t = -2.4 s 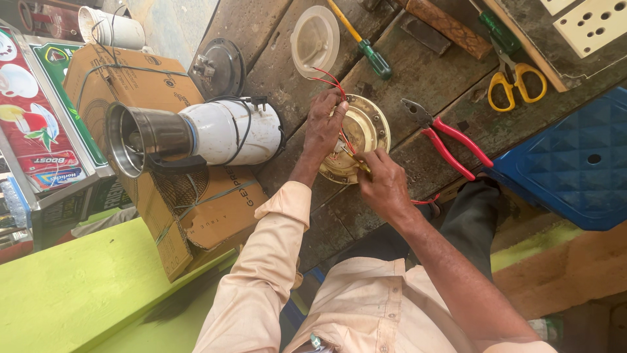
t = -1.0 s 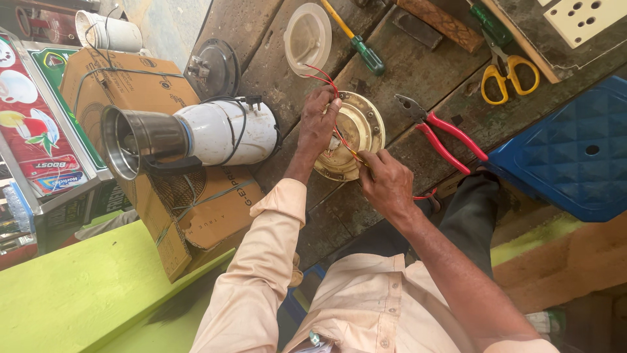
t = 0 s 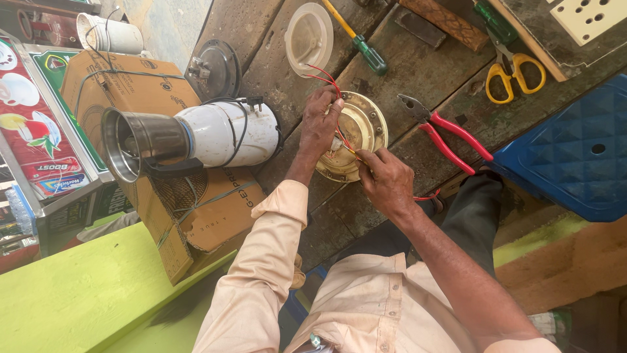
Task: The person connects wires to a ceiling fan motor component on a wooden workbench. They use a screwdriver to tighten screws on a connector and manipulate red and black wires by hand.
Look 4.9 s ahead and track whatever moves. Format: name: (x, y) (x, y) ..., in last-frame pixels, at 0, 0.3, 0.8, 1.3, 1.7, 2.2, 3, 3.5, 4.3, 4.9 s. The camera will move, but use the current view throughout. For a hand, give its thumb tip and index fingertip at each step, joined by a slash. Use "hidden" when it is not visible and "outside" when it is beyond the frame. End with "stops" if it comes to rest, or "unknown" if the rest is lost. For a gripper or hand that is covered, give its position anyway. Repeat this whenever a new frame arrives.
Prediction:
round cream ceiling fan motor: (344, 136) (344, 136) (344, 137) (343, 137) (342, 137) (339, 137) (322, 144) (261, 178) stops
long red wire leads: (339, 100) (340, 100) (340, 101) (339, 101) (338, 101) (335, 99) (310, 109) (301, 142) (363, 187) (419, 180)
left hand: (341, 102)/(339, 100) (341, 102)/(340, 101) (342, 103)/(340, 100) (342, 104)/(339, 101) (341, 104)/(340, 101) (342, 101)/(340, 96) (336, 89)/(331, 85) (331, 107)/(333, 107) (269, 93)/(281, 100) (260, 98)/(269, 92)
right hand: (358, 165)/(359, 152) (356, 159)/(358, 153) (357, 159)/(358, 153) (354, 159)/(360, 155) (355, 158)/(361, 153) (351, 160)/(357, 149) (355, 153)/(362, 143) (366, 145)/(364, 128) (546, 175)/(554, 173) outside

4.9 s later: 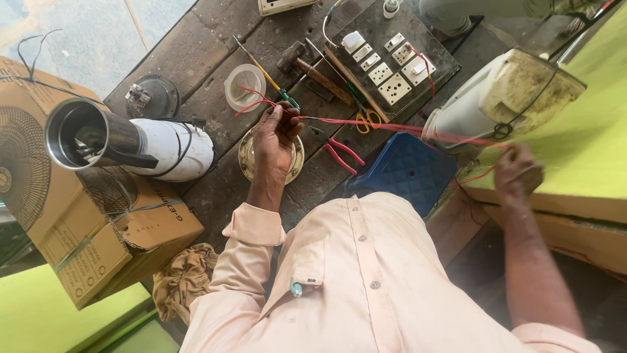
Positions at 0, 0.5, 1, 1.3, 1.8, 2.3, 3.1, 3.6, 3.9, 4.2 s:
round cream ceiling fan motor: (270, 155) (270, 155) (270, 155) (270, 155) (270, 155) (270, 155) (302, 193) (295, 190) (295, 186) (292, 182)
long red wire leads: (392, 127) (399, 47) (327, 73) (339, 97) (352, 47) (359, 61) (343, 58) stops
small yellow screwdriver: hidden hidden hidden hidden (424, 57) (431, 117) (373, 151) stops
left hand: (276, 108)/(283, 105) (288, 99)/(295, 93) (272, 113)/(274, 105) (275, 102)/(275, 95) (360, 45)/(363, 25) (354, 104)/(354, 81) (295, 205)/(275, 202) (313, 184)/(292, 168) (310, 179)/(294, 167) (309, 179)/(293, 168)
right hand: (508, 146)/(509, 153) outside unknown

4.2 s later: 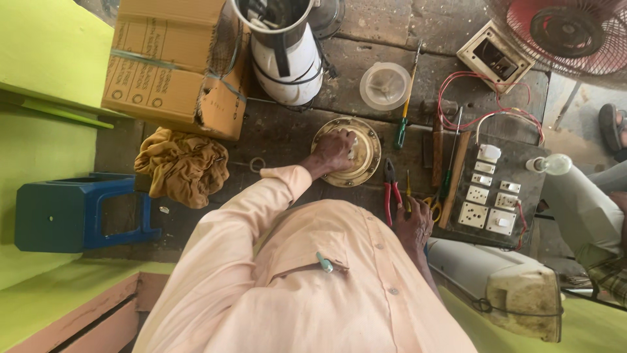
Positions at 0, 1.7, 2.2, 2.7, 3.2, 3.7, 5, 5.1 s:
round cream ceiling fan motor: (346, 152) (419, 15) (374, 39) stops
translucent plastic dome lid: (385, 86) (385, 86) (358, 113) (376, 107) (338, 108) (295, 9) hidden hidden
left hand: (349, 160)/(348, 140) (419, 61)/(412, 39) (356, 132)/(359, 126) (353, 131)/(357, 116) (280, 119)/(287, 96) outside/(240, 5) (244, 171)/(240, 162) (215, 183)/(206, 174)
right hand: (401, 205)/(411, 196) (505, 155)/(466, 132) (492, 189)/(450, 152) (421, 203)/(407, 182) (356, 149)/(365, 126) (317, 18)/(320, 17) (361, 121)/(363, 109) (361, 142)/(361, 132)

